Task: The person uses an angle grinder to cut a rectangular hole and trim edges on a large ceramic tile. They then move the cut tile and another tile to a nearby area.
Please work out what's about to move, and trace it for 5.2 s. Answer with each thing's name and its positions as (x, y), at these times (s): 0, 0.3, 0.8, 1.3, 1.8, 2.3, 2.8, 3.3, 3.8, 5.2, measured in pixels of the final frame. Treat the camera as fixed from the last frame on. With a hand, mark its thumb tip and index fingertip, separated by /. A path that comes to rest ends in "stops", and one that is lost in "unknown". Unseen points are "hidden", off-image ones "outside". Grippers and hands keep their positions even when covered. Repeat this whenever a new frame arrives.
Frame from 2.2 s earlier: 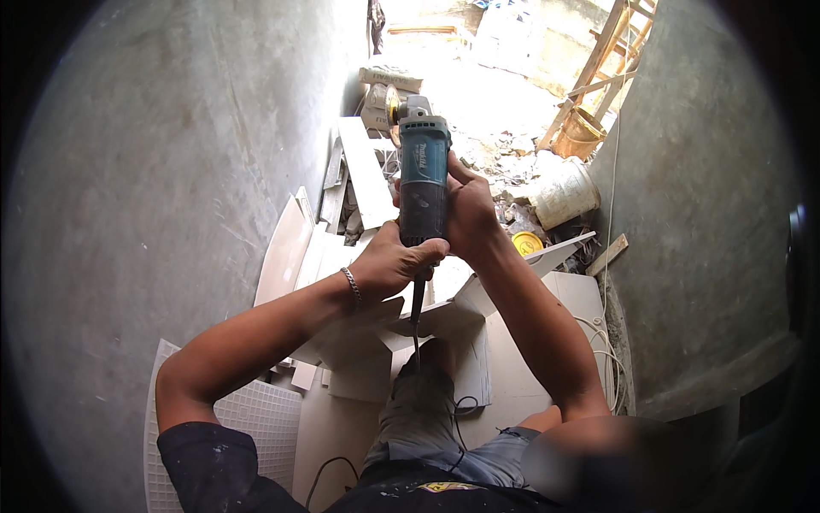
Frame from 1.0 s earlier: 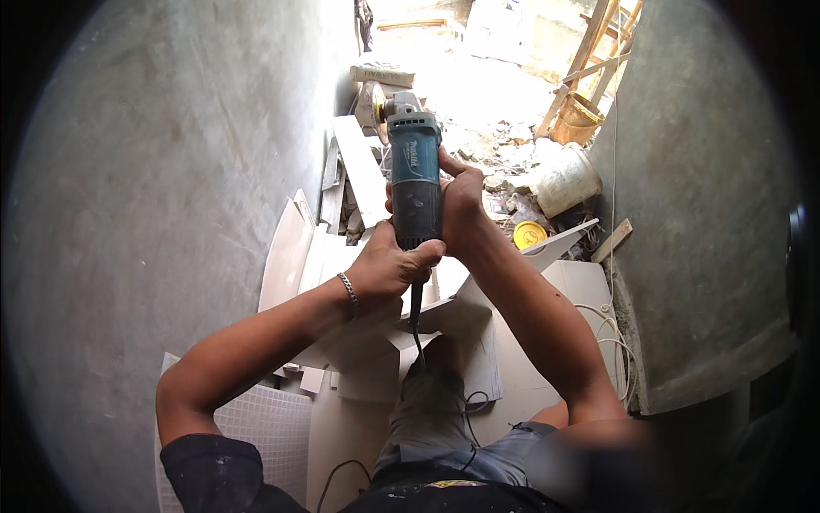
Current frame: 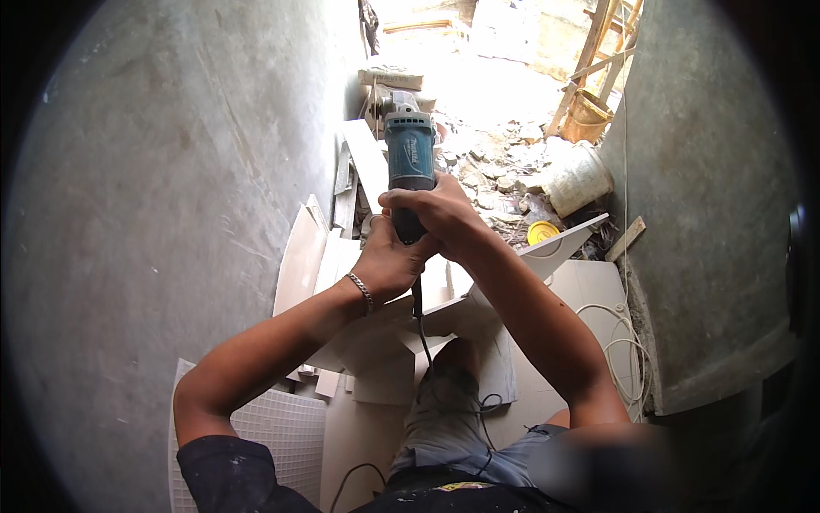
teal angle grinder: (410, 164) (411, 169) (431, 167) (443, 156) (485, 233) (457, 284) (451, 307) stops
large notched ceramic tile: (436, 321) (436, 321) (424, 318) (425, 326) (423, 320) (432, 327) (447, 330) (455, 326) (457, 326) (459, 332)
left hand: (447, 235)/(419, 236) (442, 242)/(414, 238) (423, 279)/(408, 252) (339, 301)/(332, 287) (336, 283)/(332, 269) (340, 274)/(327, 263) (327, 275)/(315, 269) (326, 273)/(312, 272) (326, 280)/(313, 279) (327, 281)/(315, 280)
right hand: (386, 197)/(395, 196) (383, 200)/(401, 207) (411, 188)/(422, 189) (425, 176)/(425, 180) (474, 275)/(481, 263) (446, 322)/(461, 312) (443, 342)/(459, 327) (442, 341)/(457, 325) (443, 345)/(458, 330) (443, 351)/(458, 334)

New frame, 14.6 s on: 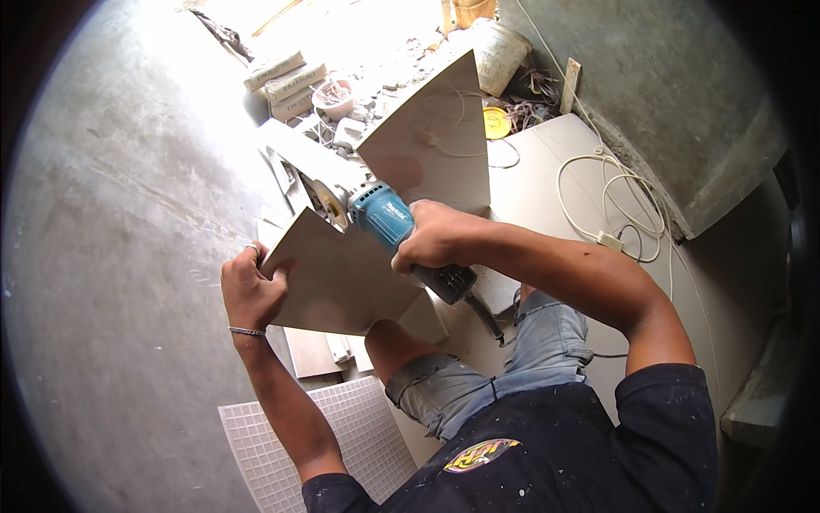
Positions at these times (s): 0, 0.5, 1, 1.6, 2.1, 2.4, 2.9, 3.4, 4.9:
teal angle grinder: (393, 224) (392, 223) (393, 224) (394, 223) (393, 222) (394, 222) (401, 184) outside hidden
large notched ceramic tile: (383, 235) (384, 235) (383, 234) (384, 234) (385, 234) (383, 232) (379, 231) (408, 231) (450, 244)
left hand: (281, 262)/(268, 266) (284, 263)/(269, 267) (283, 262)/(269, 266) (283, 264)/(270, 267) (283, 264)/(269, 268) (280, 263)/(269, 267) (280, 263)/(274, 260) (309, 298)/(308, 284) (388, 330)/(390, 327)
right hand: (403, 269)/(417, 249) (403, 267)/(417, 246) (402, 268)/(415, 246) (404, 267)/(417, 241) (404, 267)/(416, 241) (404, 268)/(416, 241) (406, 228)/(406, 207) (505, 12)/(505, 28) unknown

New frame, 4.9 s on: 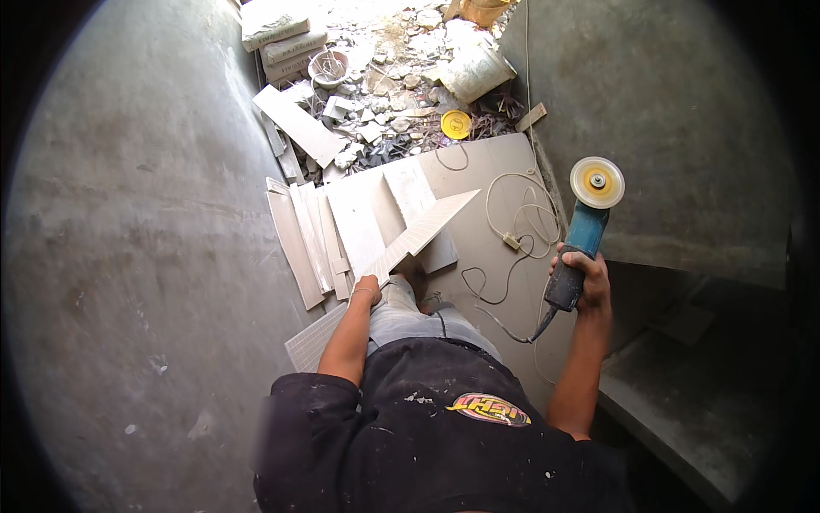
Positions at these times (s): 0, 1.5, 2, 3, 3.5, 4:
teal angle grinder: (583, 237) (454, 189) (443, 206) (389, 252) (365, 240) (369, 238)
large notched ceramic tile: (410, 244) (405, 238) (405, 238) (388, 225) (377, 221) (379, 221)
left hand: (374, 291)/(373, 288) (484, 238)/(460, 227) (481, 245)/(474, 237) (330, 264)/(328, 258) (322, 259)/(319, 252) (320, 259)/(316, 249)
right hand: (568, 256)/(562, 245) (441, 211)/(463, 194) (433, 230)/(445, 210) (395, 275)/(402, 256) (375, 261)/(380, 246) (381, 260)/(383, 248)

